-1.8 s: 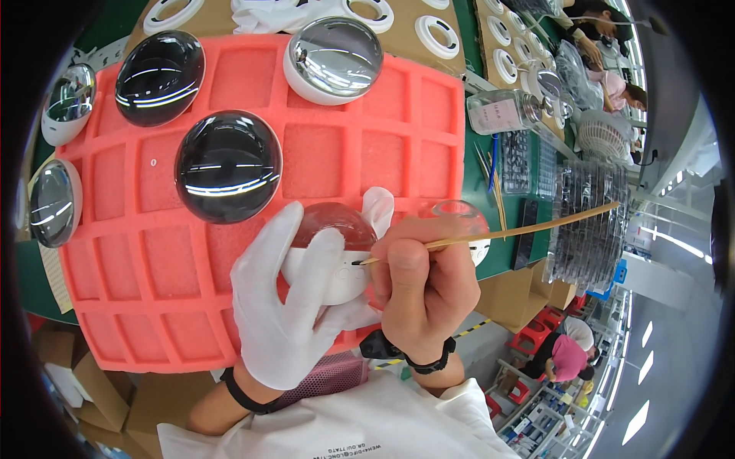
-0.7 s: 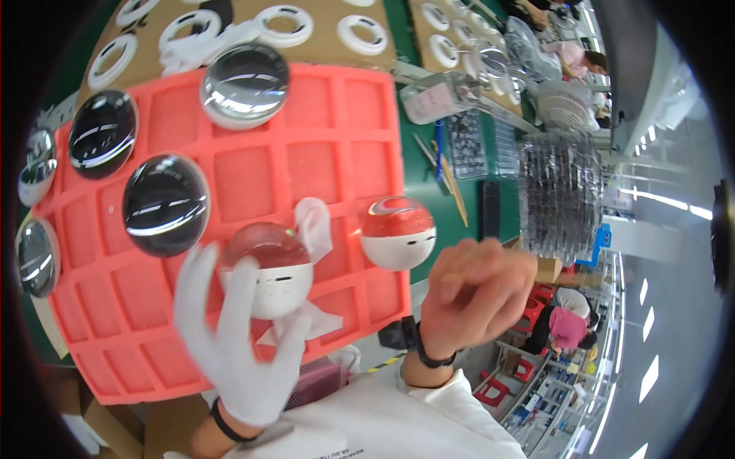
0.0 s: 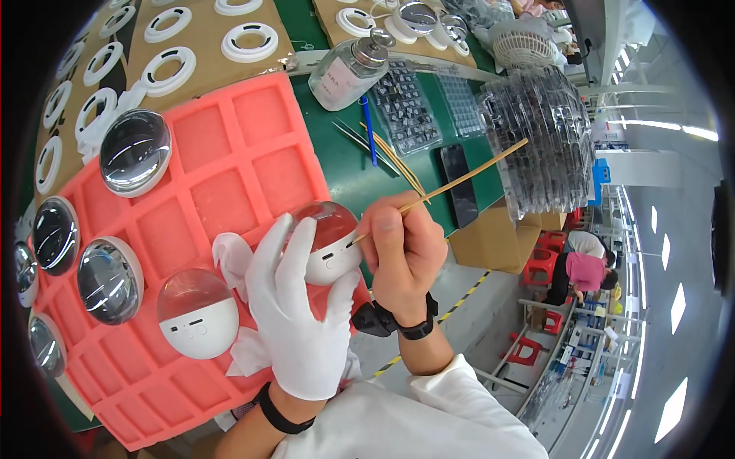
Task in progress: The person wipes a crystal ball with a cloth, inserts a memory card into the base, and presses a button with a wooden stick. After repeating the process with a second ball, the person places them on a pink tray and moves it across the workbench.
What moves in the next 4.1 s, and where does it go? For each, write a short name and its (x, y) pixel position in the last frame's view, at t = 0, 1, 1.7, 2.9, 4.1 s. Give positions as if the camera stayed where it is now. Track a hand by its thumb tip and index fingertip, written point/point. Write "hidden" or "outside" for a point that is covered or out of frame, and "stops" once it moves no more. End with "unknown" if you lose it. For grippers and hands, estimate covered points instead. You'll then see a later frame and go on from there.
thin wooden stick: (443, 189) (450, 222) (374, 195) stops
crystal ball with white base: (197, 313) (197, 313) (200, 311) (213, 332) (208, 332)
crystal ball with white base: (325, 242) (329, 246) (324, 244) (330, 250) (333, 258)
left hand: (340, 278)/(308, 227) (342, 279)/(300, 222) (216, 347)/(159, 297) (252, 348)/(208, 312) (257, 344)/(196, 294)
right hand: (380, 212)/(364, 227) (372, 234)/(361, 239) (389, 215)/(375, 177) (321, 301)/(358, 225) (319, 298)/(362, 203)

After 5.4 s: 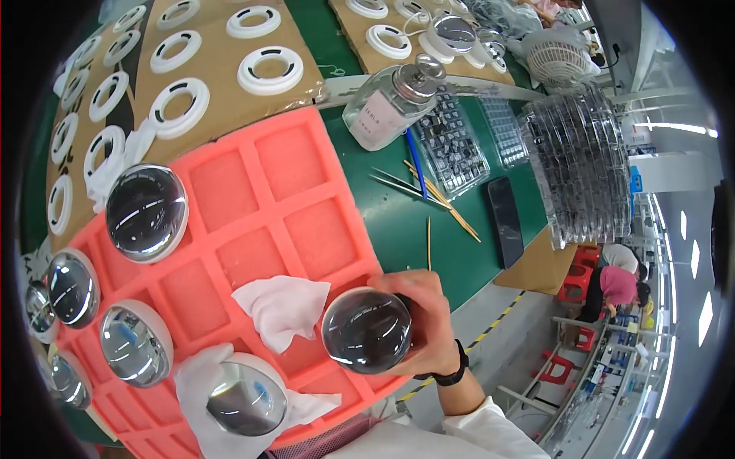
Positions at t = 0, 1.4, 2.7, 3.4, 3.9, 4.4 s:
crystal ball with white base: (245, 394) (260, 385) (255, 385) (235, 380) (243, 383) (253, 383)
crystal ball with white base: (366, 330) (389, 310) (384, 311) (359, 302) (365, 312) (380, 313)
left hand: (285, 405)/(216, 368) (297, 392)/(238, 359) (299, 395)/(230, 358) (262, 402)/(197, 341) (265, 390)/(216, 352) (286, 391)/(231, 352)
right hand: (358, 363)/(390, 282) (363, 346)/(409, 261) (363, 354)/(406, 264) (351, 350)/(401, 247) (360, 353)/(393, 257) (362, 350)/(400, 265)

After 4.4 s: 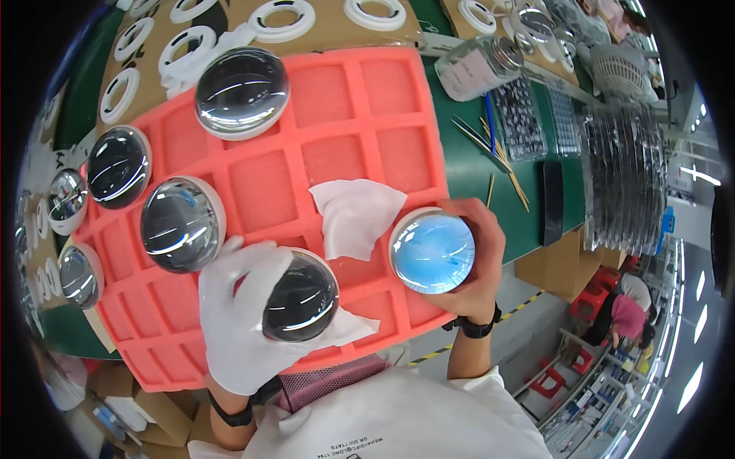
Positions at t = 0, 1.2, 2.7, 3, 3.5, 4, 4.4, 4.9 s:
crystal ball with white base: (294, 295) (301, 296) (300, 298) (300, 296) (302, 297) (298, 293) (279, 296) (282, 292)
crystal ball with white base: (432, 250) (443, 244) (440, 242) (440, 241) (439, 241) (436, 240) (415, 245) (424, 241)
left hand: (321, 313)/(284, 254) (347, 326)/(302, 259) (341, 325)/(298, 259) (340, 324)/(298, 258) (344, 330)/(297, 257) (329, 322)/(296, 254) (292, 306)/(272, 251) (316, 308)/(268, 256)
right hand: (404, 286)/(466, 202) (410, 292)/(488, 187) (411, 288)/(478, 186) unknown

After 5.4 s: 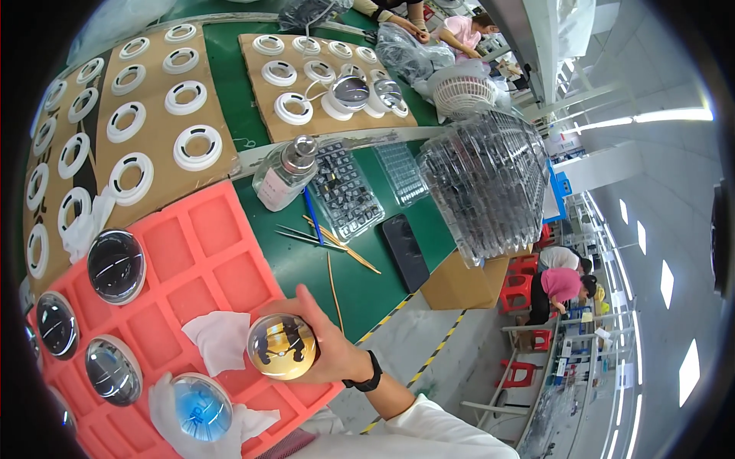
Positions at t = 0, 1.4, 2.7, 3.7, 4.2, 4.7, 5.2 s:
crystal ball with white base: (283, 347) (289, 343) stops
left hand: (224, 417)/(168, 382) (232, 402)/(172, 382) (247, 408)/(181, 382) (247, 405)/(182, 380) (247, 403)/(182, 381) (249, 406)/(180, 380) (265, 409)/(183, 381)
right hand: (271, 376)/(300, 281) (280, 377)/(313, 270) (280, 382)/(316, 266) (281, 378)/(320, 262) (282, 380)/(325, 262) (279, 371)/(318, 263) (281, 370)/(317, 268)

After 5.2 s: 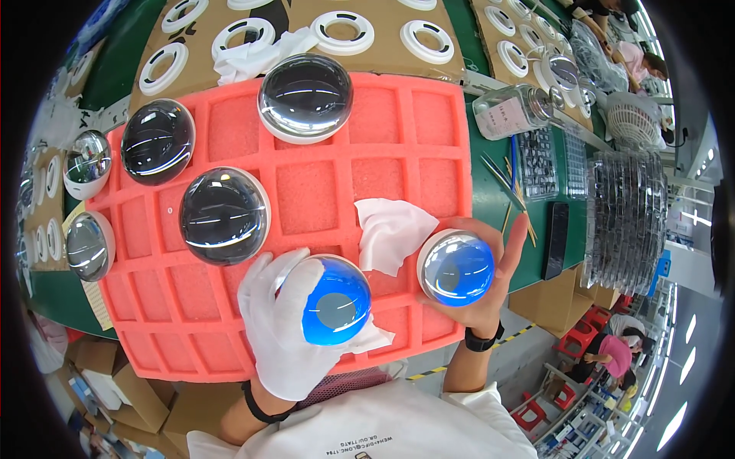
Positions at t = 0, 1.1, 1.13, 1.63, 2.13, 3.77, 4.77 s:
left hand: (380, 328)/(314, 264) (366, 317)/(313, 263) stops

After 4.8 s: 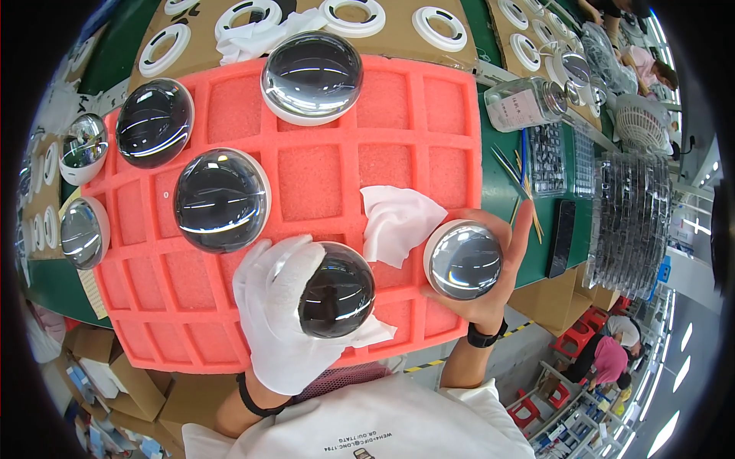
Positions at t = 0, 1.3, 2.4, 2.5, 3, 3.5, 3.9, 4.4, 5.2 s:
crystal ball with white base: (328, 289) (349, 277) (139, 285) (143, 291) (131, 299) (140, 289) (134, 274) (137, 278) (196, 276)
crystal ball with white base: (463, 259) (465, 260) (457, 96) (469, 101) stops
left hand: (361, 306)/(316, 252) (372, 317)/(351, 244) (179, 307)/(124, 255) (186, 306)/(126, 253) (186, 324)/(120, 293) (193, 313)/(122, 292) (169, 288)/(105, 255) (174, 281)/(123, 247) (232, 287)/(188, 253)
right hand: (414, 295)/(529, 200) (439, 290)/(519, 193) (430, 129)/(503, 43) (463, 160)/(538, 80) (484, 265)/(490, 236) (497, 281)/(490, 238) (355, 218)/(319, 175) (220, 224)/(217, 154) outside/(439, 5)

